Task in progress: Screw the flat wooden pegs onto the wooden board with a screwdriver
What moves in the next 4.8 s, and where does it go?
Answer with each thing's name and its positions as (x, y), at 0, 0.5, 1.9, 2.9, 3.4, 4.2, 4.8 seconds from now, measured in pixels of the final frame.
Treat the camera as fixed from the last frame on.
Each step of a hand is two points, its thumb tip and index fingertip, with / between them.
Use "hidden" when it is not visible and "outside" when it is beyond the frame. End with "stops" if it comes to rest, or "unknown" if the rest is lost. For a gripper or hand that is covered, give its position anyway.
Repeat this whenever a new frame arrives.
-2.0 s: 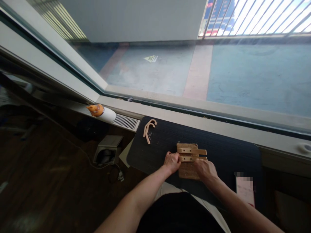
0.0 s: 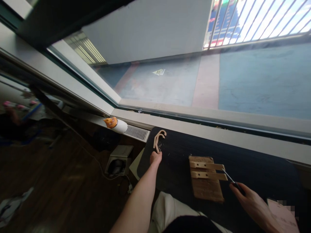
black-handled screwdriver: (234, 183) (235, 184) (229, 193) (230, 196) (229, 188) (226, 187) (225, 186)
flat hooked wooden peg: (157, 142) (161, 143) (212, 195) (212, 195) (212, 188) stops
left hand: (160, 153)/(157, 153) (163, 154)/(164, 154) (194, 193)/(197, 189) (193, 191)/(195, 189) (196, 188)/(196, 186) stops
right hand: (231, 185)/(230, 186) (230, 185)/(229, 186) (228, 195)/(229, 202) (230, 198)/(232, 205) (229, 191)/(231, 197) (226, 190)/(229, 195) (226, 189)/(229, 194)

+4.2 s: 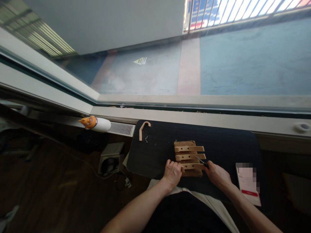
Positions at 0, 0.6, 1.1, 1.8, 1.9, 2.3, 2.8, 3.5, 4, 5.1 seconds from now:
black-handled screwdriver: (205, 163) (203, 163) (205, 163) (209, 161) (211, 162) (209, 161) stops
wooden board with pegs: (188, 159) (188, 159) (188, 159) (187, 153) stops
flat hooked wooden peg: (192, 166) (192, 166) (192, 166) (191, 159) stops
left hand: (180, 172)/(181, 170) (179, 171)/(180, 170) (179, 172)/(180, 166) (178, 159)/(177, 157) (175, 160)/(175, 155) (177, 161)/(178, 155) stops
right hand: (204, 166)/(207, 169) (204, 165)/(206, 169) (206, 166)/(207, 169) (203, 165)/(202, 164) (207, 164)/(206, 164) (205, 162)/(205, 162) (205, 162)/(205, 165) stops

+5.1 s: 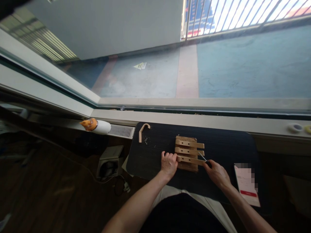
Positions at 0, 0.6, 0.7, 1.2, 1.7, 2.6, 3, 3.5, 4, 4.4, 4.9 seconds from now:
black-handled screwdriver: (207, 162) (215, 164) (215, 165) (214, 169) (212, 171) (196, 167) (199, 173) (197, 171) (196, 169) (202, 177) (197, 167)
small dark screw: hidden hidden hidden hidden hidden (185, 154) (188, 158) (189, 161) (190, 162) (196, 168) hidden
left hand: (176, 162)/(177, 158) (157, 157)/(157, 153) (150, 151)/(149, 150) (149, 141)/(146, 142) (149, 142)/(147, 142) (184, 150)/(184, 150) (186, 154)/(188, 154) (188, 159)/(190, 159) (188, 159)/(190, 161) (194, 166)/(198, 169) (193, 163)/(196, 164)
right hand: (204, 162)/(205, 166) (210, 165)/(212, 164) (210, 167)/(212, 165) (211, 172)/(212, 170) (209, 173)/(210, 172) (196, 171)/(193, 164) (201, 178)/(197, 170) (201, 180)/(196, 171) (203, 180)/(197, 170) (208, 183)/(202, 177) (201, 172)/(196, 170)

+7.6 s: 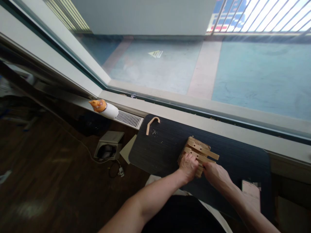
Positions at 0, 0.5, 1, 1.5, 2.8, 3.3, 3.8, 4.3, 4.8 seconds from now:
left hand: (200, 168)/(198, 169) (196, 165)/(197, 168) (189, 165)/(190, 159) (187, 171)/(187, 162) (201, 167)/(200, 165) (201, 167)/(201, 165) (202, 165)/(202, 166) stops
right hand: (206, 167)/(204, 172) (205, 168)/(203, 172) (206, 168)/(204, 171) (209, 169)/(206, 171) (206, 168)/(205, 169) (206, 168)/(204, 166) (214, 173)/(207, 172) stops

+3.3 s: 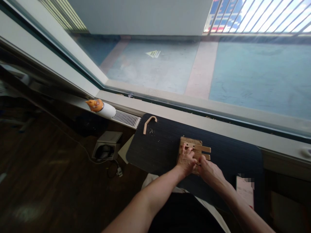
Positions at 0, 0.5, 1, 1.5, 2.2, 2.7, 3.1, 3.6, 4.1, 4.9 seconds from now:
right hand: (201, 165)/(200, 163) (208, 170)/(202, 169) (207, 170)/(201, 169) (207, 169)/(201, 169) (205, 168)/(199, 167) (205, 167)/(200, 167) (204, 167)/(199, 167) (205, 167)/(201, 168) (202, 167)/(202, 171) (206, 168)/(202, 169)

